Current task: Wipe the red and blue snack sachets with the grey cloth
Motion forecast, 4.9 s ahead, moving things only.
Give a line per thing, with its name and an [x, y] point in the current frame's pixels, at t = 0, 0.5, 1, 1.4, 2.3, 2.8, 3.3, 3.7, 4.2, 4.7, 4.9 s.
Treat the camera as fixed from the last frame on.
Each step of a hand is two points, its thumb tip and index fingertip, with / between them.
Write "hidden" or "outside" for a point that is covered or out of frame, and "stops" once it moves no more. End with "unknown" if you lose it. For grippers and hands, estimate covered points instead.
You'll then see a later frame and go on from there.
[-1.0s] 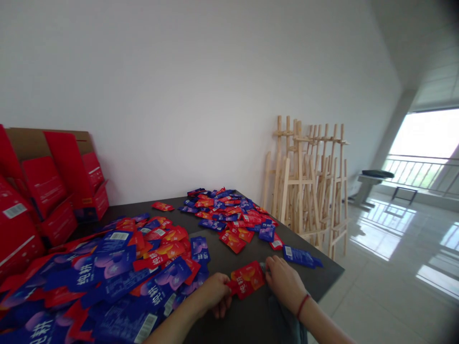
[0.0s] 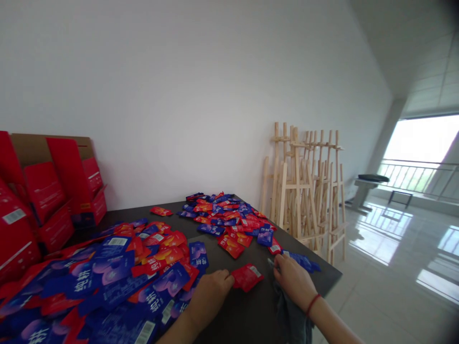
grey cloth: [291, 313] [283, 292] [292, 319] [293, 329] [287, 324] [282, 317] [284, 320] [281, 314] [281, 318] [281, 318] [283, 326]
red snack sachet: [246, 277] [242, 289] [243, 287] [245, 285] [247, 283] [178, 263] [161, 277] [153, 282] stops
red snack sachet: [231, 246] [231, 246] [231, 246] [231, 246] [231, 246] [231, 246] [231, 246] [231, 246] [238, 254] [241, 276] [239, 278]
left hand: [227, 285]/[231, 289] [231, 299]/[229, 302] [232, 298]/[229, 301] [231, 298]/[230, 300] [231, 294]/[231, 301] [167, 256]/[155, 265] [142, 270]/[140, 273] [193, 274]/[193, 262] [232, 260]/[232, 254] [222, 283]/[222, 267] [222, 285]/[222, 279]
right hand: [279, 268]/[276, 269] [245, 278]/[241, 281] [256, 279]/[252, 280] [260, 282]/[255, 280] [261, 270]/[258, 269] [262, 270]/[260, 270] [262, 271]/[260, 270] [262, 272]/[260, 271] [261, 271]/[261, 270] [263, 267]/[261, 267] [253, 270]/[251, 269]

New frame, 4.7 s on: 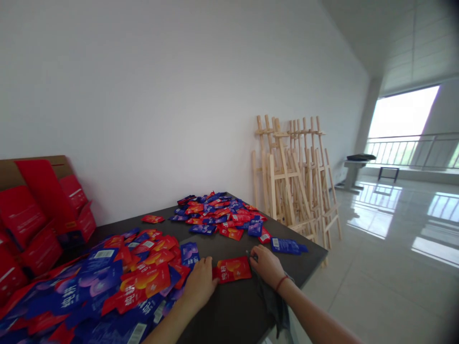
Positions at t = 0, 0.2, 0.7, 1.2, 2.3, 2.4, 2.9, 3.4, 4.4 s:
grey cloth: [273, 302] [274, 309] [270, 282] [277, 301] [274, 303] [273, 303] [263, 283] [284, 306] [281, 306]
red snack sachet: [233, 269] [232, 271] [225, 277] [236, 271] [234, 271] [233, 272] [244, 263] [237, 268] [238, 285]
left hand: [216, 279]/[215, 263] [216, 280]/[216, 275] [215, 280]/[219, 282] [216, 278]/[219, 280] [217, 275]/[219, 278] [217, 276]/[219, 278] [216, 276]/[219, 278] [215, 273]/[218, 275] [226, 309]/[229, 309]
right hand: [254, 258]/[252, 258] [244, 261]/[242, 261] [235, 269]/[232, 268] [251, 255]/[249, 257] [246, 257]/[248, 257] [246, 258]/[248, 258] [225, 282]/[223, 279] [260, 261]/[259, 263] [249, 265]/[248, 266]

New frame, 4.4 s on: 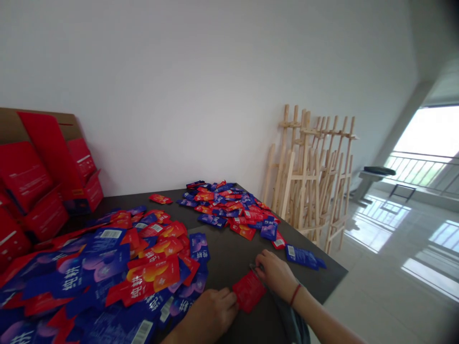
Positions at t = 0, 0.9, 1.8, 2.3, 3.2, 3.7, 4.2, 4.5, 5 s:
grey cloth: [293, 320] [311, 311] [292, 298] [277, 326] [296, 309] [282, 304] [285, 309] [279, 314] [292, 314]
blue snack sachet: [304, 257] [304, 257] [243, 284] [241, 296] [268, 295] [244, 275] [245, 278] [246, 290] [248, 290]
left hand: [234, 312]/[236, 314] [229, 306]/[236, 310] [128, 233]/[129, 232] [240, 279]/[256, 279] [244, 288]/[246, 289] [239, 281]/[236, 285] [233, 293]/[236, 294] stops
right hand: [260, 268]/[258, 269] [286, 264]/[286, 251] [247, 319]/[242, 279] [265, 310]/[255, 292] [276, 265]/[271, 263] [256, 266]/[255, 259] [256, 258]/[255, 255] [248, 266]/[247, 265] [255, 269]/[254, 269]

